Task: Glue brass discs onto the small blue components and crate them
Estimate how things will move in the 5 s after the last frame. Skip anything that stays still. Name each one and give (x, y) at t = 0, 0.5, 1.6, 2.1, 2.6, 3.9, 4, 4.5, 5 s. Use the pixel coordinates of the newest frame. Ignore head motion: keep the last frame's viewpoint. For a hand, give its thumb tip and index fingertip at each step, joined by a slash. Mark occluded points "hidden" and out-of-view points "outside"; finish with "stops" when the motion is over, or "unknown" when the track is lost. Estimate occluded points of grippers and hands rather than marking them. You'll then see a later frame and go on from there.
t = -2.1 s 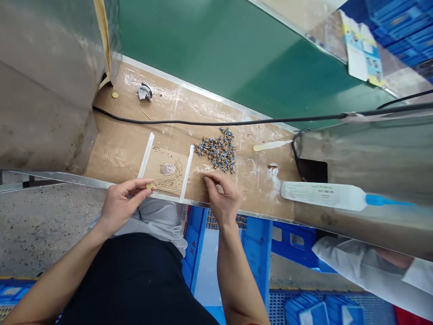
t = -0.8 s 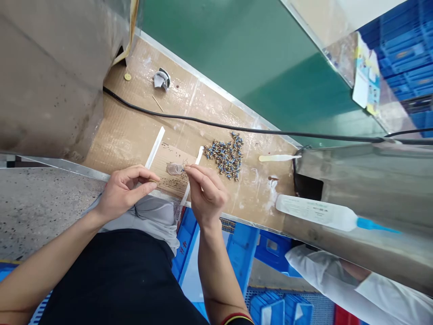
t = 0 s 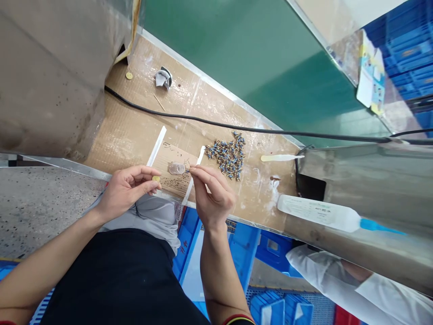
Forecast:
small brass disc: (156, 180) (157, 178) (157, 178) (156, 177) (159, 179) (165, 189) (165, 189) (168, 190) hidden
small blue and metal component: (187, 171) (185, 171) (193, 172) (186, 169) (193, 175) (171, 189) (171, 189) (172, 192) (171, 199)
left hand: (161, 183)/(161, 175) (160, 180)/(163, 173) (160, 182)/(162, 172) (160, 182)/(163, 171) (160, 183)/(165, 172) (163, 191)/(174, 181) (163, 191)/(174, 181) (165, 194)/(177, 179) (160, 203)/(182, 185)
right hand: (195, 174)/(187, 171) (193, 174)/(184, 172) (200, 176)/(193, 172) (193, 173)/(186, 168) (199, 178)/(196, 174) (178, 192)/(174, 190) (178, 192)/(174, 190) (178, 196)/(176, 193) (179, 206)/(179, 205)

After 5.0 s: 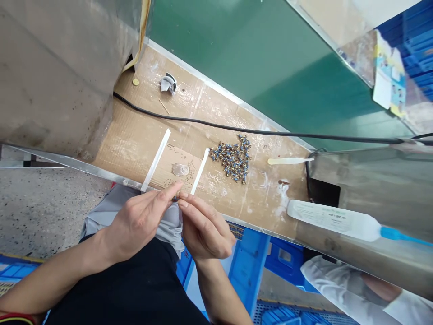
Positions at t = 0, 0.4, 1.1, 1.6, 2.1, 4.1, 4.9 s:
small blue and metal component: (175, 199) (178, 204) (176, 212) (180, 213) (178, 215) hidden hidden
left hand: (164, 202)/(186, 184) (172, 205)/(187, 194) (173, 209)/(182, 206) (170, 205)/(186, 195) (168, 206)/(192, 190) (196, 224)/(190, 200) (107, 198)/(107, 185)
right hand: (183, 206)/(182, 204) (181, 213)/(182, 213) unknown

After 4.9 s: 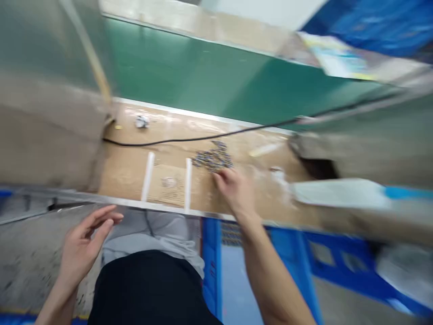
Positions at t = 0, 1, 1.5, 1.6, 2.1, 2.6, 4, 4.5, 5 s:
small brass disc: hidden hidden hidden hidden hidden (139, 212) (140, 211) (141, 209) (150, 209)
small blue and metal component: hidden (222, 181) (208, 179) (205, 179) (178, 181) (173, 181) (175, 182) (176, 183) (157, 205)
right hand: (216, 171)/(214, 180) (223, 181)/(221, 185) (214, 185)/(211, 183) (208, 183)/(205, 181) (184, 182)/(178, 181) (180, 183)/(171, 181) (181, 184)/(172, 182) (183, 183)/(176, 181) (168, 204)/(161, 201)

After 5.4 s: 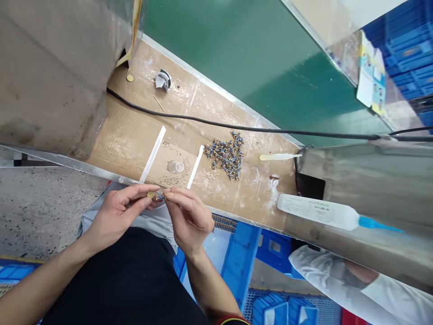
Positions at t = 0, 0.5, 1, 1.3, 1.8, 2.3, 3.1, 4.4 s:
small brass disc: (151, 194) (152, 200) (152, 201) (151, 203) hidden hidden (173, 213) hidden
small blue and metal component: (159, 196) (157, 200) (156, 201) (155, 203) (155, 205) (162, 213) (176, 216) hidden
left hand: (154, 198)/(161, 190) (157, 203)/(159, 195) (157, 203)/(158, 196) (154, 204)/(159, 199) (154, 204)/(159, 198) (157, 206)/(167, 204) (167, 206)/(178, 206) (185, 209)/(174, 181)
right hand: (167, 198)/(164, 196) (164, 202)/(160, 201) (163, 203)/(158, 202) (161, 206)/(158, 204) (161, 209)/(160, 208) (166, 222)/(172, 224) (176, 204)/(180, 206) (220, 220)/(221, 222)

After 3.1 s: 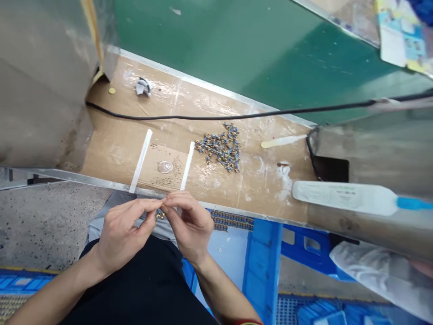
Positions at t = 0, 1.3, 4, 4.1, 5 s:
small blue and metal component: hidden hidden (198, 168) (193, 169) (169, 168)
left hand: (153, 206)/(162, 206) (179, 208)/(168, 182) unknown
right hand: (163, 204)/(163, 205) (234, 219)/(235, 220) (203, 169)/(199, 167) (197, 170)/(195, 167) (178, 170)/(169, 169)

